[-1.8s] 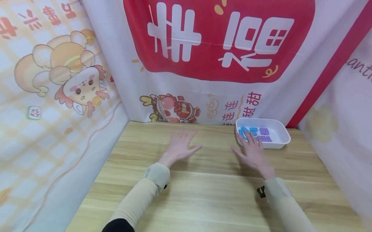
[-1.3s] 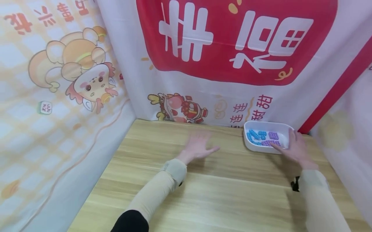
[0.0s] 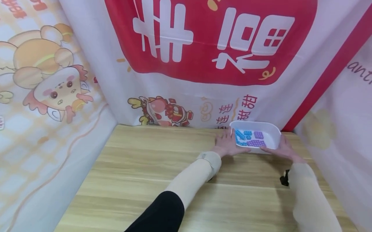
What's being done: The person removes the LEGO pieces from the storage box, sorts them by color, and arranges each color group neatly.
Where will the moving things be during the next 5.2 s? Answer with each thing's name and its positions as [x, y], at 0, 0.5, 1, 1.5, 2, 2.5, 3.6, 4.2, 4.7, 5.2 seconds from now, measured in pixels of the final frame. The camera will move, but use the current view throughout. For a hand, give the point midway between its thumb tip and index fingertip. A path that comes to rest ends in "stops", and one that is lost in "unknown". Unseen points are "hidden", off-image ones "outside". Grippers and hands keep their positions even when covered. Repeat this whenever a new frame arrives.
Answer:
white plastic storage box: [255, 137] [251, 137] [242, 141] [230, 148] [219, 150] [207, 159] [177, 182] [174, 182] hidden hidden
purple LEGO brick: [260, 135] [260, 135] [260, 135] [260, 135] [260, 135] [260, 135] [260, 135] [260, 135] [218, 161] [183, 183]
left hand: [238, 137] [232, 135] [221, 139] [208, 146] [197, 148] [185, 157] [153, 178] [150, 179] unknown
right hand: [267, 139] [263, 141] [254, 145] [244, 152] [235, 151] [224, 160] [194, 185] [187, 180] [175, 176] [183, 175]

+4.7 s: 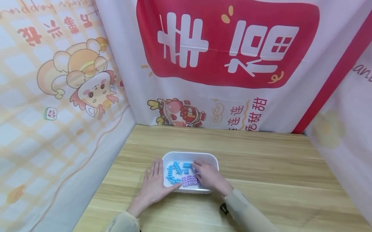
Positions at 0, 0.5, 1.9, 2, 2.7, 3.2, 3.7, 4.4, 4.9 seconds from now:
white plastic storage box: hidden hidden hidden hidden [189, 172] [185, 172] [183, 172] stops
purple LEGO brick: [223, 156] [198, 172] [195, 174] [195, 174] [220, 155] [232, 166] [233, 166] [240, 168] [240, 167]
right hand: [190, 169] [197, 169] [190, 175] [191, 174] [218, 155] [228, 165] [230, 165] [237, 167] [215, 162]

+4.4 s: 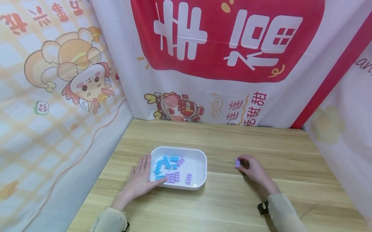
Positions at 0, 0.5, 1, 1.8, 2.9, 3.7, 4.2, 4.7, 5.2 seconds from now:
purple LEGO brick: [180, 162] [180, 162] [180, 162] [180, 163] [179, 164] [201, 159] [234, 157] [244, 164] [244, 164]
right hand: [235, 163] [213, 158] [184, 165] [177, 164] [173, 165] [198, 161] [231, 158] [241, 165] [233, 155]

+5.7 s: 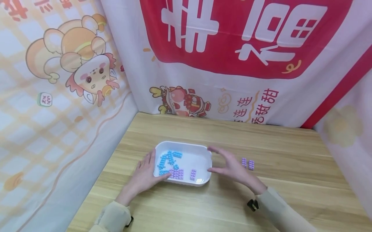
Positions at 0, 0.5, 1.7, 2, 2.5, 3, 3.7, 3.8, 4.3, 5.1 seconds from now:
purple LEGO brick: [193, 175] [193, 175] [190, 166] [196, 160] [219, 158] [249, 160] [262, 169] stops
right hand: [207, 158] [196, 174] [188, 167] [193, 161] [216, 158] [245, 160] [258, 168] [257, 168] [246, 159] [193, 164]

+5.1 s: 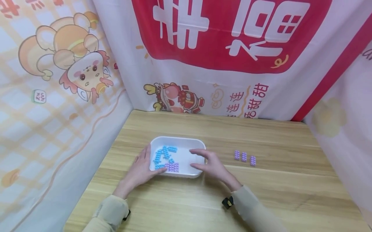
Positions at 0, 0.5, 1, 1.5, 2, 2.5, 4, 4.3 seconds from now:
purple LEGO brick: [176, 168] [176, 168] [177, 167] [177, 165] [176, 162] [177, 157] [253, 153] [261, 158]
right hand: [188, 158] [174, 165] [174, 166] [174, 165] [173, 163] [174, 157] [250, 153] [258, 157]

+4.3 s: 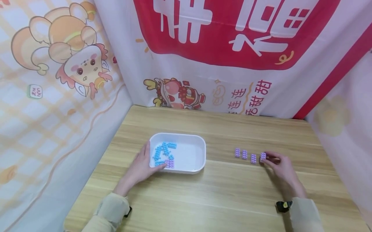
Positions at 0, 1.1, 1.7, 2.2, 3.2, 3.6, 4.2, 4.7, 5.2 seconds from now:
purple LEGO brick: [171, 164] [171, 164] [171, 164] [171, 164] [172, 163] [177, 161] [197, 158] [219, 161] [254, 156]
right hand: [259, 156] [221, 150] [187, 157] [176, 162] [169, 163] [173, 161] [194, 158] [215, 161] [250, 156]

